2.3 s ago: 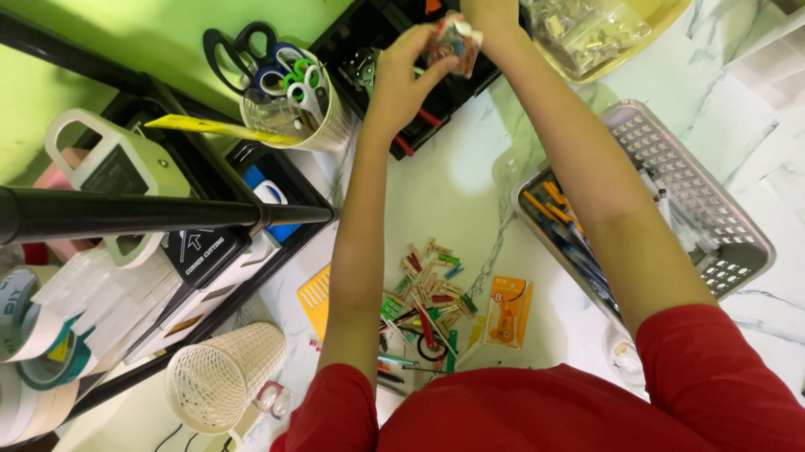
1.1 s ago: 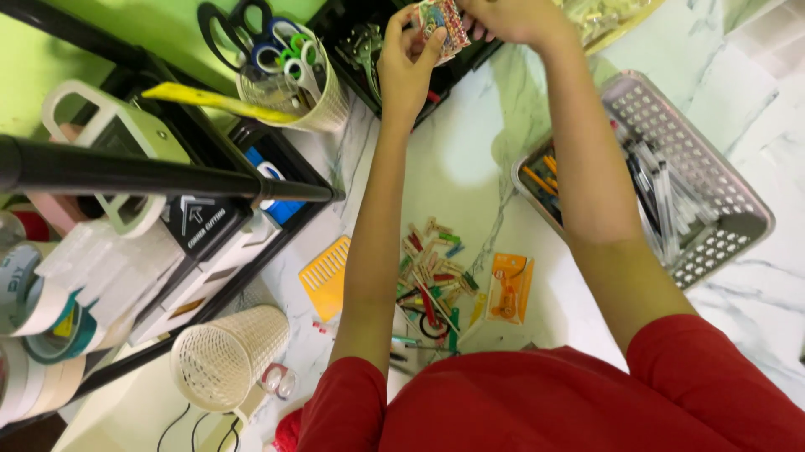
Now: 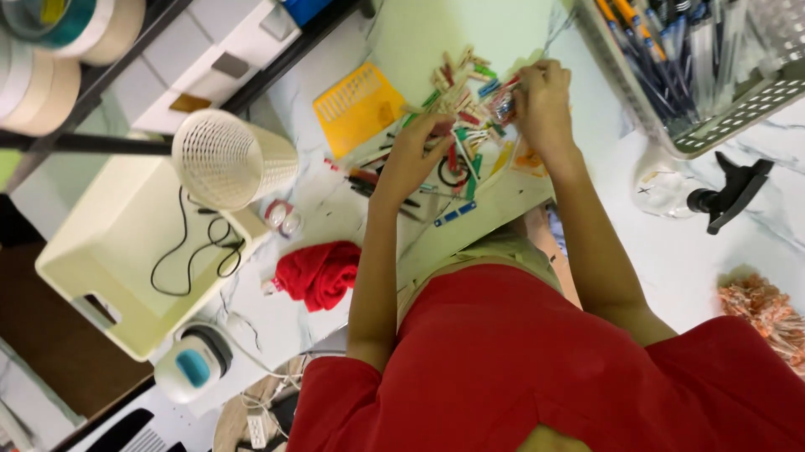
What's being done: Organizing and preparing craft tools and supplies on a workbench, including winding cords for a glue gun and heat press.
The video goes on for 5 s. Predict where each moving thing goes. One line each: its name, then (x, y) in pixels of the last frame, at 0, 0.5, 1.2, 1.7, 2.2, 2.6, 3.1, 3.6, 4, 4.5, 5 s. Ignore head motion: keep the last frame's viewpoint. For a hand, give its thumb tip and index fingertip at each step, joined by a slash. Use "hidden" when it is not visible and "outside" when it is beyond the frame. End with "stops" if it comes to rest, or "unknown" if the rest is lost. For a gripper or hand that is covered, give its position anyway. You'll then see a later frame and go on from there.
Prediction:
black cable: (201, 245) (201, 245) (203, 243) (181, 266) (187, 336) (226, 327) (234, 303) (280, 301) (223, 287) (307, 288) (204, 252)
left hand: (454, 139)/(452, 120) (306, 218)/(301, 209) (229, 247)/(221, 247) (176, 260)/(178, 255) (106, 349)/(100, 328) (202, 355)/(235, 353) (230, 324)/(242, 291) (230, 347)/(260, 353) (198, 321)/(222, 303) (298, 308)/(308, 301) (144, 283)/(180, 273)
right hand: (519, 94)/(521, 73) (309, 224)/(284, 206) (222, 220)/(201, 213) (148, 259)/(140, 255) (236, 333)/(245, 319) (226, 296)/(232, 283) (276, 327)/(287, 317) (300, 276)/(307, 268) (293, 307)/(291, 302) (309, 277)/(309, 275) (298, 291)/(306, 281)

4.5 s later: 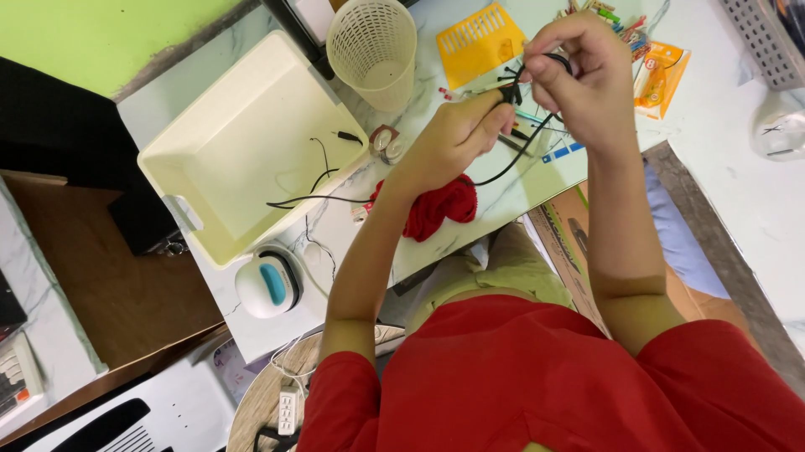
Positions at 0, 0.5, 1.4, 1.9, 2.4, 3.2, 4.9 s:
black cable: (512, 94) (415, 44) (457, 29) (528, 26) outside outside outside
left hand: (504, 110)/(497, 123) (385, 27)/(415, 30) (472, 47)/(481, 47) (497, 8)/(510, 51) outside outside outside
right hand: (534, 62)/(539, 56) (473, 129)/(480, 122) (486, 119)/(503, 112) (560, 10)/(566, 27) outside/(614, 3) outside outside

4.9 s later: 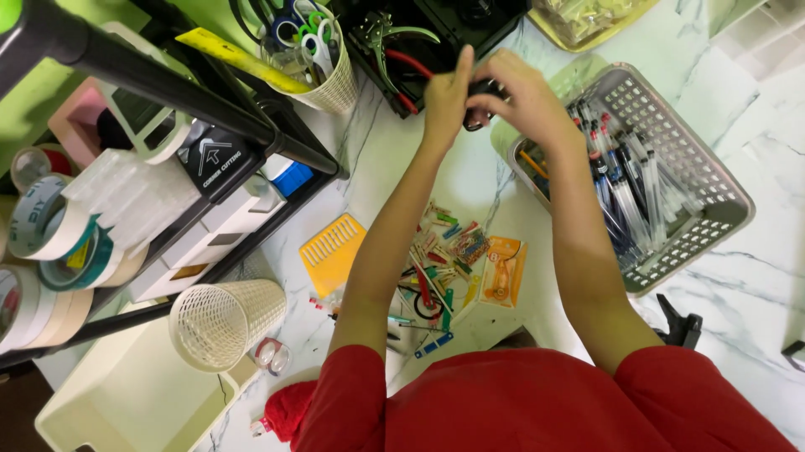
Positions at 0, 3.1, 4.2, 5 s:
black cable: (482, 98) (464, 2) hidden hidden
cream plastic tray: (138, 395) (138, 395) (138, 395) outside
red cloth: (289, 409) (289, 409) (308, 420) (307, 414)
left hand: (461, 49)/(479, 100) outside (207, 446)/(210, 446) outside
right hand: (470, 105)/(478, 79) (470, 17)/(465, 8) (307, 444)/(280, 451) outside

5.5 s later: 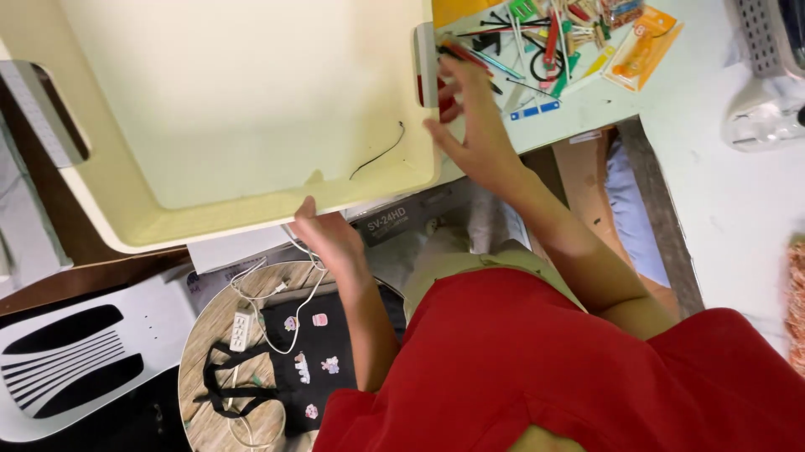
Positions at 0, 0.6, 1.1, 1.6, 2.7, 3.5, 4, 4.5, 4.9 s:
cream plastic tray: (239, 107) (370, 89) (462, 76) (620, 137) (678, 160) (389, 232) (329, 305) (309, 328) (304, 304)
short black twist tie: (381, 151) (478, 116) hidden hidden hidden hidden hidden hidden hidden
orange fluffy duster: (796, 301) (796, 301) (796, 301) (796, 301) (627, 222) (490, 212) (430, 257) (424, 216) (422, 140)
left hand: (310, 199)/(290, 178) (400, 176)/(366, 156) (460, 179)/(414, 150) (541, 223)/(532, 183) (595, 256)/(564, 195) (382, 308)/(301, 281) (360, 345)/(258, 331) (342, 343)/(248, 351) (335, 333)/(243, 335)
right hand: (425, 126)/(432, 67) (496, 129)/(502, 123) (643, 136)/(664, 108) (784, 306)/(799, 302) (719, 314)/(733, 297) (557, 243)/(536, 230) (485, 270)/(472, 261) (472, 243)/(453, 232) (452, 177)/(438, 163)

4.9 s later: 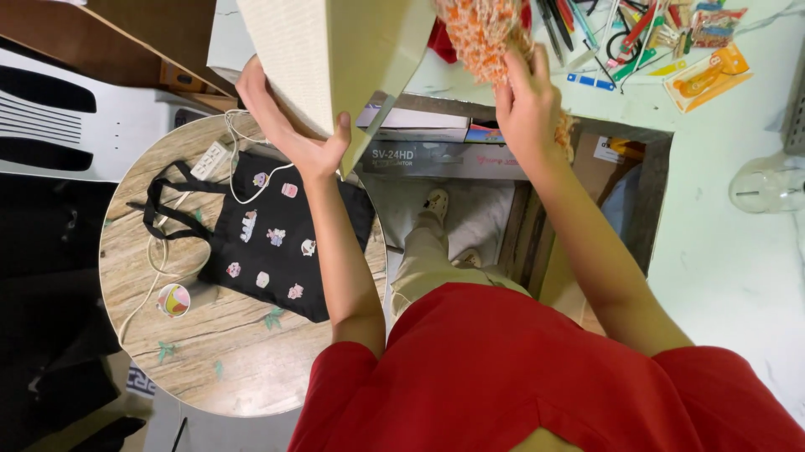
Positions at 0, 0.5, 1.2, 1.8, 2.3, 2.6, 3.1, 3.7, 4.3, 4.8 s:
cream plastic tray: (340, 63) (311, 54) outside outside outside outside hidden hidden hidden hidden
orange fluffy duster: (497, 44) (455, 95) (404, 42) outside outside outside outside stops
white heat press cord: (249, 169) (249, 169) (249, 169) (249, 169) (249, 169) (249, 169) (249, 169) (294, 168) (308, 167) (253, 171)
left hand: (349, 112)/(269, 58) (333, 109)/(245, 53) outside outside outside outside (238, 32)/(231, 23) (297, 171)/(285, 162) (290, 160)/(282, 144) (227, 179)/(236, 176)
right hand: (509, 78)/(509, 50) (499, 114)/(489, 95) (460, 64)/(449, 42) outside outside outside (299, 15)/(295, 12) (315, 163)/(308, 161) (312, 176)/(309, 171) (269, 196)/(264, 194)

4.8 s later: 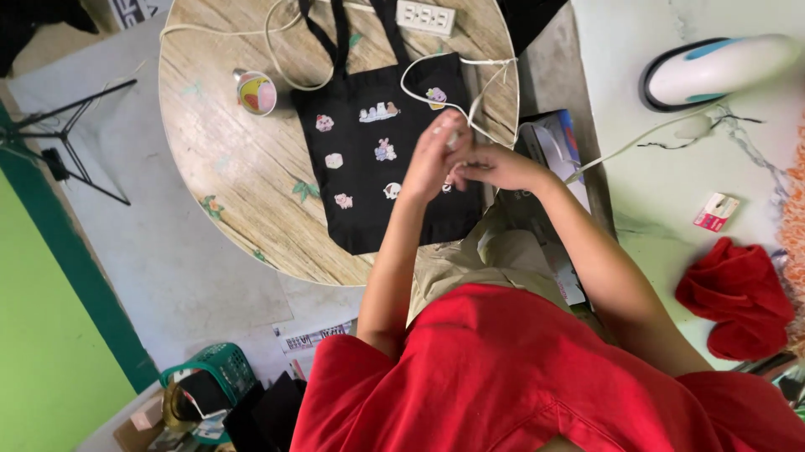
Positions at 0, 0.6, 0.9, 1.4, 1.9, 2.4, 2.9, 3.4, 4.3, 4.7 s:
white heat press cord: (475, 126) (416, 126) (435, 141) (436, 115) (454, 152) (417, 124) (457, 122) (451, 121) (490, 136) (475, 140)
left hand: (459, 126)/(467, 129) (388, 119)/(403, 96) (384, 118)/(404, 145) (437, 113)/(452, 99) (468, 171)/(466, 178) (403, 101)/(419, 79) (481, 144)/(478, 125) (444, 122)/(472, 108) (508, 168)/(501, 160) (498, 165)/(485, 144)
right hand: (461, 173)/(457, 157) (418, 143)/(431, 150) (444, 158)/(454, 161) (450, 134)/(458, 142) (463, 139)/(482, 139) (447, 172)/(457, 172) (480, 132)/(486, 137) (464, 174)/(463, 168) (515, 148)/(527, 144) (510, 131)/(510, 119)

